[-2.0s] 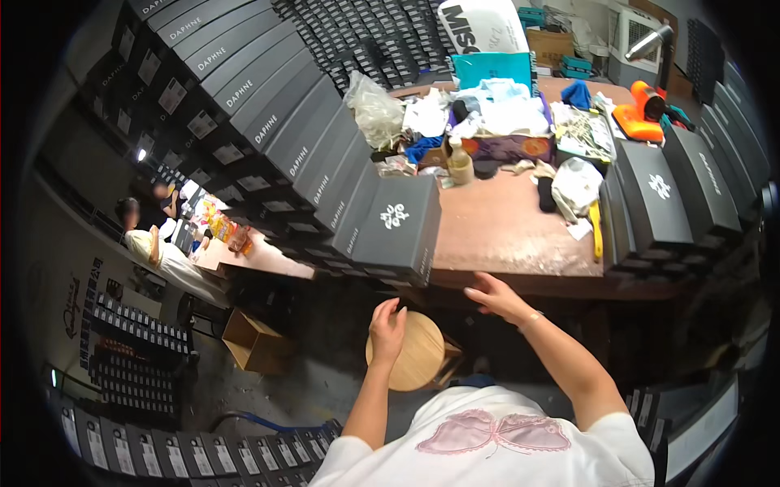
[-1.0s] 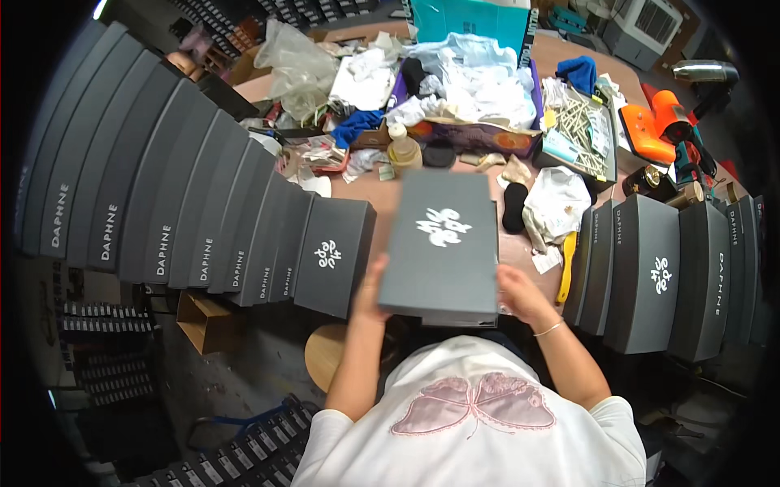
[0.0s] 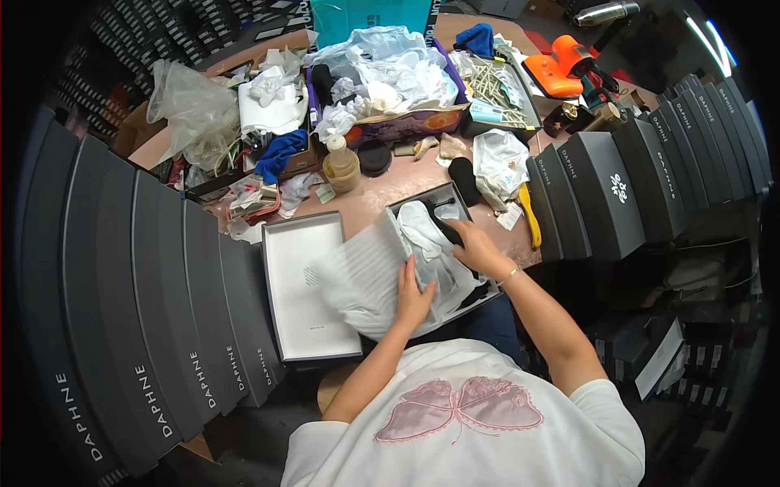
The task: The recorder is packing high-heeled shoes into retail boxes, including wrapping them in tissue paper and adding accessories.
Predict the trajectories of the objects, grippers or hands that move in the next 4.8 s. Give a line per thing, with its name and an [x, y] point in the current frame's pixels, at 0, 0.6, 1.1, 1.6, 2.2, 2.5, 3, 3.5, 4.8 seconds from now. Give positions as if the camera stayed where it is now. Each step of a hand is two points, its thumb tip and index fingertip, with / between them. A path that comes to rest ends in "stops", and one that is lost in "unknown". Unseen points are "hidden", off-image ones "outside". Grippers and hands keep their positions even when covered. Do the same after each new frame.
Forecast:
black pointed high-heeled shoe: [448, 234] [470, 214] [443, 292] [420, 266] [422, 263] [427, 261] [419, 259] [421, 260] [422, 268]
white fabric shoe bag: [423, 231] [395, 244] [364, 247] stops
translucent white wrapping sheet: [363, 280] [368, 303] stops
white cardboard shoe insert: hidden hidden [458, 289] [445, 287] [455, 301] [465, 312] [492, 304] [450, 243] [418, 263]
crumpled white tissue wad: hidden hidden [477, 266] [477, 266] [472, 276] [470, 279] [468, 284] hidden [457, 226]
left hand: [431, 284]/[410, 256] [390, 242]/[386, 228] [425, 236]/[453, 252] [408, 258]/[420, 258] [397, 257]/[409, 252] [412, 252]/[412, 249] [390, 246]/[425, 254] [388, 239]/[425, 239] [398, 261]/[418, 257]
right hand: [458, 243]/[451, 221] [487, 214]/[477, 206] [447, 248]/[435, 243] [448, 267]/[444, 256] [437, 290]/[442, 282] [448, 302]/[446, 295] [474, 295]/[473, 288] [449, 224]/[444, 217] [429, 280]/[423, 269]

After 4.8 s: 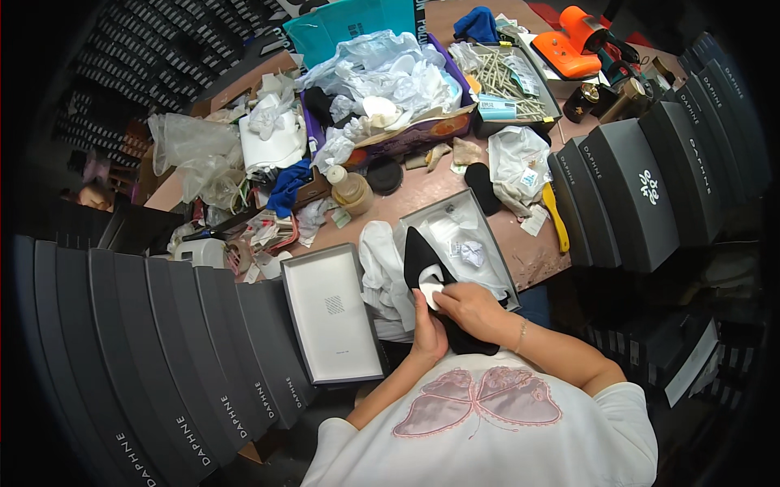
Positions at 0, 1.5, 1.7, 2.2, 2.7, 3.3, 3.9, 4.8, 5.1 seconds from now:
black pointed high-heeled shoe: [439, 292] [448, 298] [446, 298] [431, 291] [432, 290] [449, 284] [421, 336] [431, 348] [378, 327]
black oval sponge brush: [317, 105] [317, 105] [317, 105] [317, 105] [317, 105] [317, 105] [317, 105] [322, 108] [345, 110]
white cardboard shoe insert: [431, 291] [437, 279] [434, 281] [424, 275] [424, 275] hidden hidden hidden hidden
crumpled white tissue wad: [472, 254] [472, 254] [472, 254] [465, 246] [429, 291] [441, 264] hidden hidden hidden
left hand: [412, 290]/[435, 279] [432, 288]/[462, 297] [439, 292]/[463, 299] [436, 286]/[436, 280] [407, 281]/[432, 274] [419, 296]/[410, 263] [460, 338]/[465, 328] [428, 313]/[456, 317] [374, 285]/[400, 276]
right hand: [445, 307]/[438, 296] [454, 285]/[454, 280] [451, 285]/[447, 278] [468, 256]/[464, 248] [438, 301]/[439, 284] [446, 251]/[442, 212] [410, 334]/[364, 322] [323, 115]/[317, 90] [375, 92]/[374, 89]

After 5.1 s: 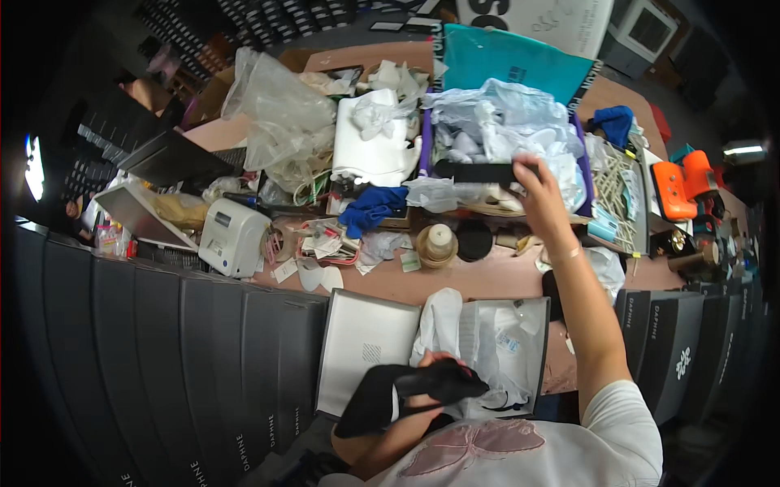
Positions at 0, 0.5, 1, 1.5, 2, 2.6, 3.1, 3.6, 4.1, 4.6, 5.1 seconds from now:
black pointed high-heeled shoe: [408, 393] [515, 451] outside [493, 481] outside [478, 441] [540, 470] [592, 464] [560, 483] [512, 450] [537, 472]
black oval sponge brush: [481, 173] [506, 370] [468, 384] [492, 422] [478, 389] [495, 419] [480, 393] [525, 390] [572, 382] hidden hidden
left hand: [420, 351]/[450, 356] [441, 349]/[463, 355] [480, 381]/[478, 378] [417, 342]/[437, 347] [453, 351]/[465, 343] [438, 331]/[455, 330] [453, 363]/[475, 370] [493, 393]/[487, 368] [487, 411]/[478, 382] [429, 377]/[432, 365] [483, 396]/[497, 377]
right hand: [517, 167]/[514, 159] [504, 389]/[513, 383] [468, 415]/[468, 408] [496, 432]/[489, 422] [475, 389]/[473, 378] [504, 423]/[498, 412] [479, 416]/[475, 403] [511, 397]/[509, 383] [572, 399]/[582, 379] [531, 399]/[526, 375] [506, 402]/[506, 395]

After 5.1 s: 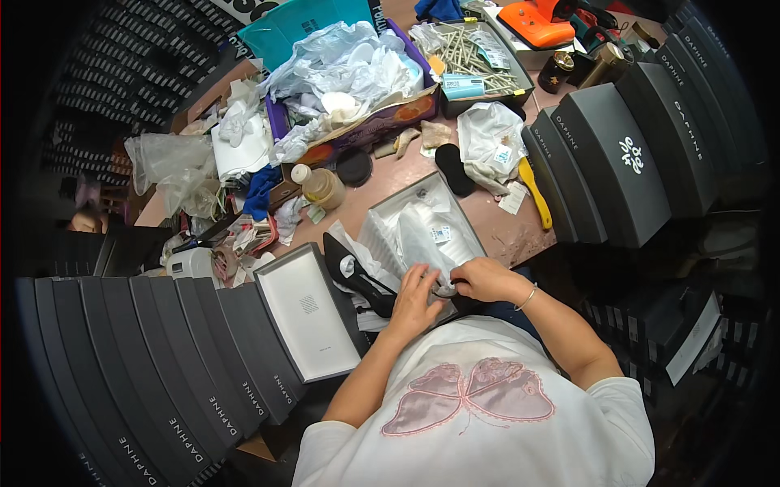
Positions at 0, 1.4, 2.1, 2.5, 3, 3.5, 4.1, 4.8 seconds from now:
black pointed high-heeled shoe: [453, 282] [475, 294] [503, 197] [404, 272] [424, 275] [385, 288] [389, 292] [393, 280]
white fabric shoe bag: [430, 243] [426, 230] [403, 235] [417, 225] stops
black oval sponge brush: hidden hidden hidden hidden hidden [487, 255] [494, 264] [420, 272]
left hand: [436, 295]/[436, 269] [412, 242]/[426, 231] [458, 283]/[459, 239] [434, 258]/[459, 257] [412, 269]/[416, 256] [392, 258]/[414, 255] [393, 272]/[410, 274] [395, 268]/[398, 256]
right hand: [459, 288]/[458, 283] [494, 258]/[478, 261] [558, 251]/[556, 237] [468, 286]/[465, 263] [438, 284]/[448, 277] [490, 248]/[491, 238] [493, 275]/[489, 254] [433, 289]/[422, 272]

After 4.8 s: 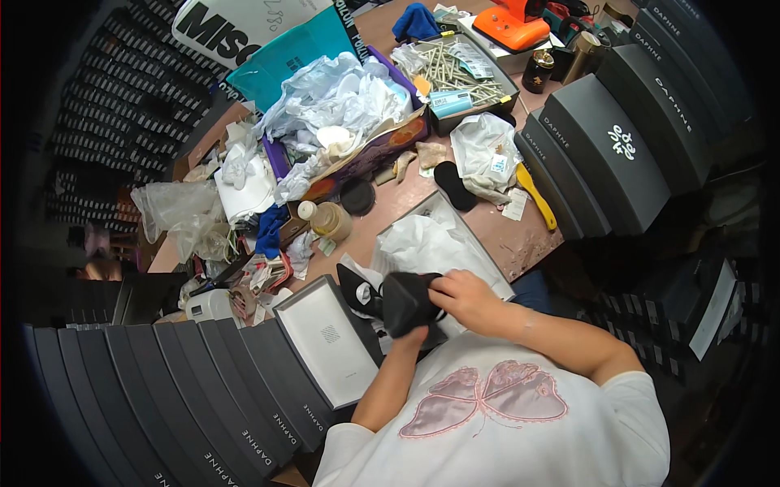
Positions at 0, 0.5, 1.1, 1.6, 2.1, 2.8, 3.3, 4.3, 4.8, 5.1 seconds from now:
black pointed high-heeled shoe: [408, 302] [395, 296] [388, 286] [423, 302] [397, 315] [437, 298] [444, 286] [450, 265] [451, 285] [443, 294]
black oval sponge brush: [430, 292] [478, 273] [469, 248] [468, 212] [468, 212] [468, 212] [468, 212] [476, 201] [451, 185] [441, 280]
crumpled white tissue wad: [389, 295] [389, 295] [389, 295] [429, 287] [455, 281] [430, 298] [438, 279] [446, 253] hidden hidden
left hand: [408, 290]/[410, 278] [402, 268]/[424, 269] [420, 283]/[432, 289] [444, 303]/[463, 308] [389, 310]/[388, 303] [421, 296]/[419, 282] [429, 285]/[421, 268] [461, 270]/[434, 251] [461, 298]/[424, 264] [450, 295]/[440, 273]
right hand: [447, 306]/[434, 291] [484, 276]/[475, 260] [482, 247]/[471, 235] [414, 291]/[408, 261] [467, 276]/[456, 260] [439, 309]/[429, 291] [453, 296]/[449, 291] [490, 224]/[488, 197] [487, 196]/[467, 184] [468, 258]/[447, 258]

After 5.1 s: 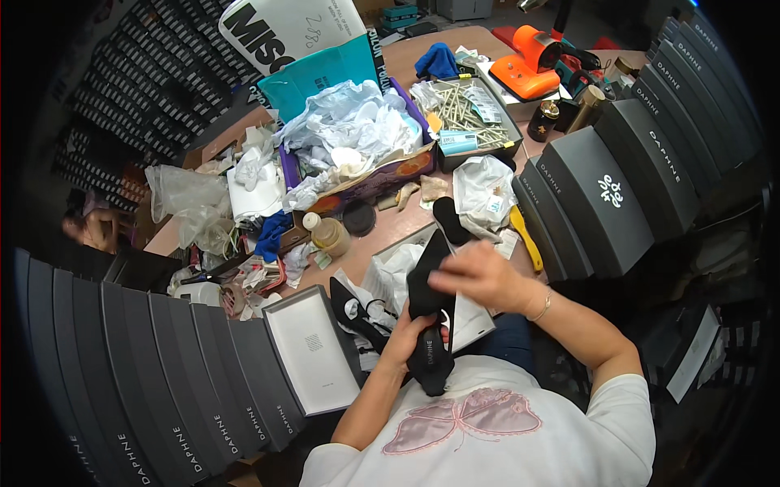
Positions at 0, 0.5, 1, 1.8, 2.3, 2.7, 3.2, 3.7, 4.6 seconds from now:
black pointed high-heeled shoe: [360, 317] [360, 317] [360, 317] [360, 317] [367, 316] [393, 330] [395, 325] [365, 289] [376, 297]
black pointed high-heeled shoe: [429, 314] [409, 293] [384, 287] [384, 304] [409, 282] stops
black oval sponge brush: [431, 290] [425, 334] [439, 356] [454, 309] [408, 314] [358, 283] [441, 218] [341, 371] [396, 309]
left hand: [435, 317]/[429, 297] [412, 292]/[429, 300] [401, 269]/[423, 267] [400, 283]/[397, 267] [378, 325]/[357, 323] [400, 343]/[369, 315] [402, 346]/[405, 324] [369, 283]/[388, 288] [365, 292]/[377, 283]
right hand: [457, 283]/[438, 280] [460, 353]/[428, 337] [471, 361]/[447, 350] [480, 317]/[471, 290] [441, 322]/[431, 300] [403, 291]/[384, 274] [464, 224]/[448, 205] [395, 369]/[365, 359] [408, 321]/[398, 293]

